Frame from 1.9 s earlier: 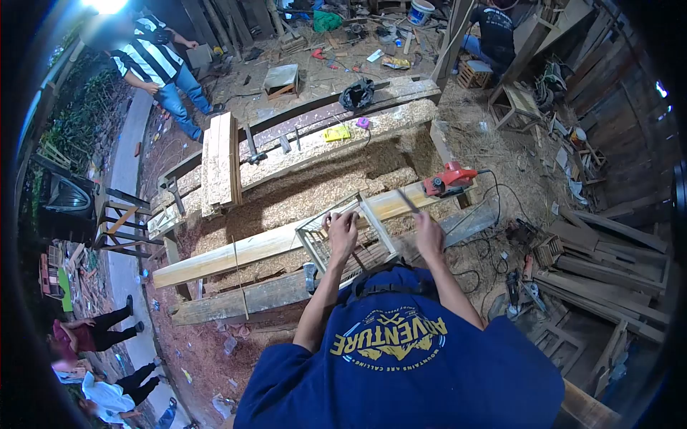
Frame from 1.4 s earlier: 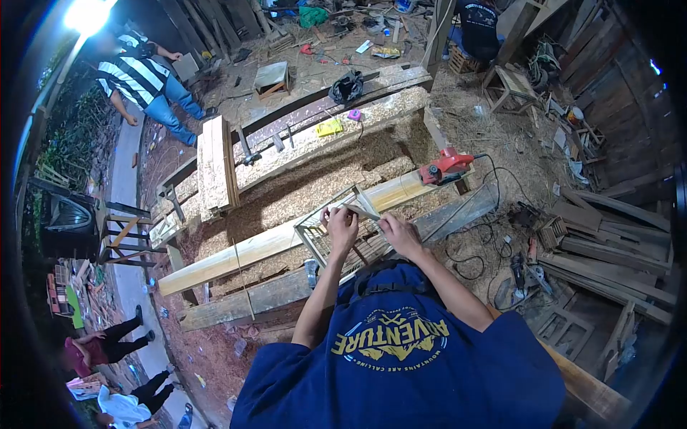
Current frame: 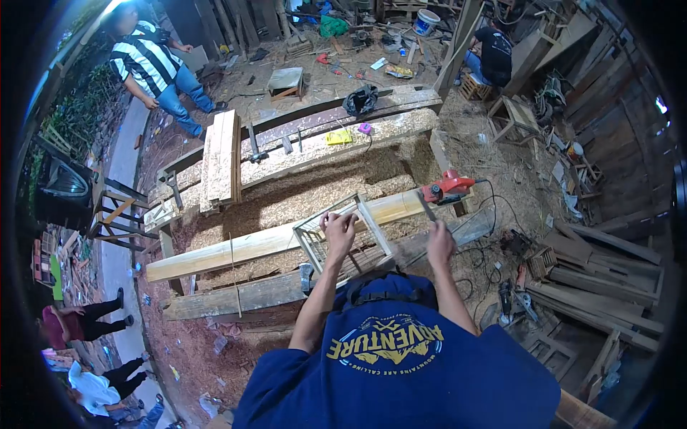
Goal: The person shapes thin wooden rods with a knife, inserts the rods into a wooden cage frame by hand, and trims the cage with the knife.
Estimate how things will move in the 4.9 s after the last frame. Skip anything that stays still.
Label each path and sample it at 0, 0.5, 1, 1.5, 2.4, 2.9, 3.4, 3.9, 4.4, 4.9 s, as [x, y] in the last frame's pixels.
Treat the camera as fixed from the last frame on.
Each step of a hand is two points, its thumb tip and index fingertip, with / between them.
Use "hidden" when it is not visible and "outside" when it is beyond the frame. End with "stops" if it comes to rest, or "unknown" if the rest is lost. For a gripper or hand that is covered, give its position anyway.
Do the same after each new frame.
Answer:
knife: [427, 209] [402, 205] [379, 213] stops
left hand: [355, 217]/[355, 217] [369, 215]/[365, 215] [362, 221]/[370, 211] [359, 222]/[367, 214] [359, 222]/[366, 217] [357, 222]/[363, 216] [358, 222]/[362, 215] [359, 223]/[362, 216] stops
right hand: [433, 224]/[435, 224] [410, 219]/[414, 218] [380, 226]/[389, 217] stops

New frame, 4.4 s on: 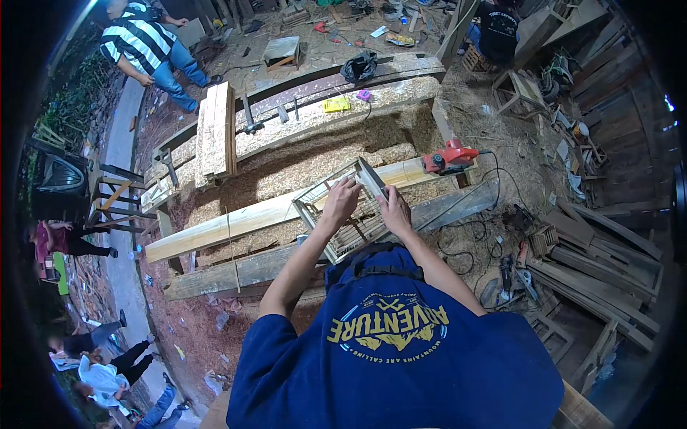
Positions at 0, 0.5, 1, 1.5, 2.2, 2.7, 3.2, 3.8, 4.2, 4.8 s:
knife: [377, 181] [376, 181] [375, 181] [375, 180] [376, 180] [376, 181] [376, 180] [376, 181] [386, 167] [301, 204]
thin wooden rod: [355, 182] hidden hidden hidden hidden hidden hidden hidden [308, 206] [309, 216]
left hand: [357, 193]/[359, 190] [357, 192]/[359, 192] [357, 192]/[361, 190] [356, 192]/[361, 189] [359, 190]/[360, 186] [363, 188]/[362, 187] [357, 190]/[356, 189] [351, 190]/[352, 182] [315, 213]/[312, 209] [311, 220]/[304, 215]
right hand: [378, 196]/[387, 188] [378, 195]/[386, 187] [378, 196]/[386, 187] [379, 195]/[386, 187] [378, 195]/[384, 187] [380, 196]/[385, 189] [379, 195]/[385, 189] [379, 195]/[385, 189] [381, 186]/[391, 177] [316, 212]/[317, 201]

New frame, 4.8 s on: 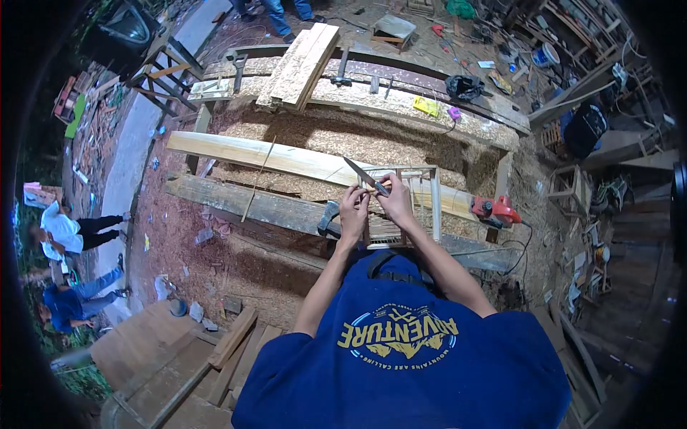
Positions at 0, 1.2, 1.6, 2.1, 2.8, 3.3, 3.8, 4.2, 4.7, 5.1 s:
wooden cage frame: [401, 206] [402, 205] [403, 205] [404, 204] [403, 205] [403, 203] [399, 206] [412, 206] [415, 253] [405, 273]
knife: [366, 177] [369, 174] [371, 177] [369, 176] [368, 177] [370, 177] [447, 198] [459, 209] [474, 274] [470, 295]
left hand: [367, 197]/[363, 188] [371, 199]/[367, 189] [371, 202]/[369, 195] [373, 201]/[363, 190] [373, 207]/[371, 200] [369, 207]/[361, 189] [375, 219]/[355, 197] [382, 214]/[371, 193] [377, 254]/[370, 227] [368, 278]/[359, 248]
right hand: [376, 192]/[382, 183] [372, 192]/[382, 181] [378, 195]/[384, 181] [376, 195]/[384, 182] [376, 196]/[384, 182] [377, 194]/[384, 180] [444, 214]/[448, 211] [451, 227]/[450, 234] [456, 289]/[452, 292] [449, 308]/[446, 310]

